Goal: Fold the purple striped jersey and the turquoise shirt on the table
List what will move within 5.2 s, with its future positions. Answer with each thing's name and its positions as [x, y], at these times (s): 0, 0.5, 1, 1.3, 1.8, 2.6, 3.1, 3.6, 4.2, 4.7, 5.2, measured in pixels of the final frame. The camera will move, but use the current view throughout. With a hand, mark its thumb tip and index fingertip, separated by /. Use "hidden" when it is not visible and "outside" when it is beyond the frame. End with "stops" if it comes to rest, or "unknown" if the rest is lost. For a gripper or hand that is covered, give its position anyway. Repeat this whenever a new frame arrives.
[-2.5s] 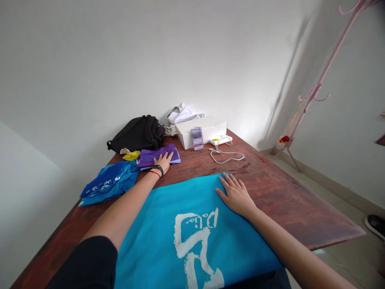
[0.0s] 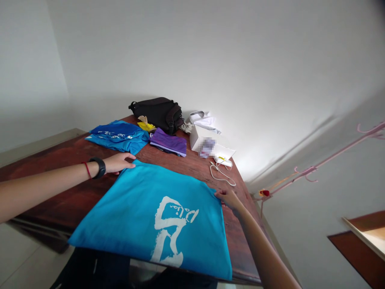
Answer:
turquoise shirt with white print: [164, 218] [163, 217] [172, 200] [177, 194] [177, 192] [175, 193] [177, 193] [180, 190] [180, 193] [173, 216] [176, 180]
left hand: [137, 165]/[136, 160] [136, 166]/[139, 166] [146, 155]/[150, 155] [150, 151]/[154, 153] [141, 192]/[153, 176] [117, 190]/[129, 193] [118, 190]/[127, 191] [127, 185]/[132, 181] [122, 190]/[129, 187] [91, 197]/[106, 186] [146, 143]/[145, 139]
right hand: [212, 195]/[218, 198] [215, 195]/[216, 191] [218, 186]/[217, 184] [219, 183]/[216, 180] [218, 200]/[218, 194] [229, 234]/[222, 224] [235, 231]/[232, 226] [232, 224]/[234, 216] [235, 232]/[233, 227] [265, 245]/[261, 235] [221, 166]/[222, 165]

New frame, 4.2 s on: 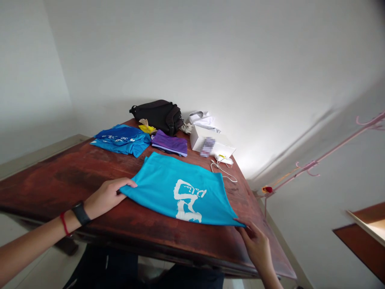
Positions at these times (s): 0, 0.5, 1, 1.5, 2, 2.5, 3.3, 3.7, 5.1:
turquoise shirt with white print: [182, 191] [177, 211] [179, 179] [177, 180] [178, 179] [180, 181] [177, 189] [175, 191] [174, 192]
left hand: [128, 190]/[135, 187] [102, 196]/[115, 185] [149, 145]/[147, 141] [147, 158]/[143, 149] [130, 182]/[132, 169] [138, 179]/[136, 179] [127, 191]/[124, 191] unknown
right hand: [237, 226]/[235, 222] [265, 235]/[262, 227] [221, 163]/[223, 163] [217, 176]/[219, 173] [222, 208]/[221, 197] [222, 202]/[220, 193] [223, 209]/[219, 208] [221, 211]/[219, 217] [197, 181]/[201, 174]

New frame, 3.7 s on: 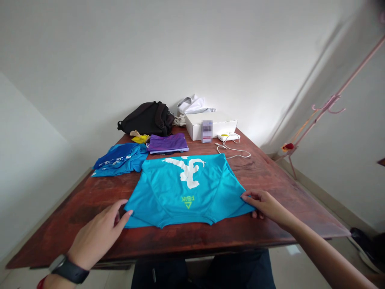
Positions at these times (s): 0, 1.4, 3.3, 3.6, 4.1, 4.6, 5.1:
turquoise shirt with white print: [187, 191] [187, 193] hidden [187, 190] [199, 191] [207, 193] [208, 193]
right hand: [241, 196]/[241, 202] [207, 172]/[209, 163] [210, 171]/[210, 162] [210, 171]/[210, 162] [211, 170]/[208, 166] [215, 163]/[214, 161] [212, 166]/[210, 170]

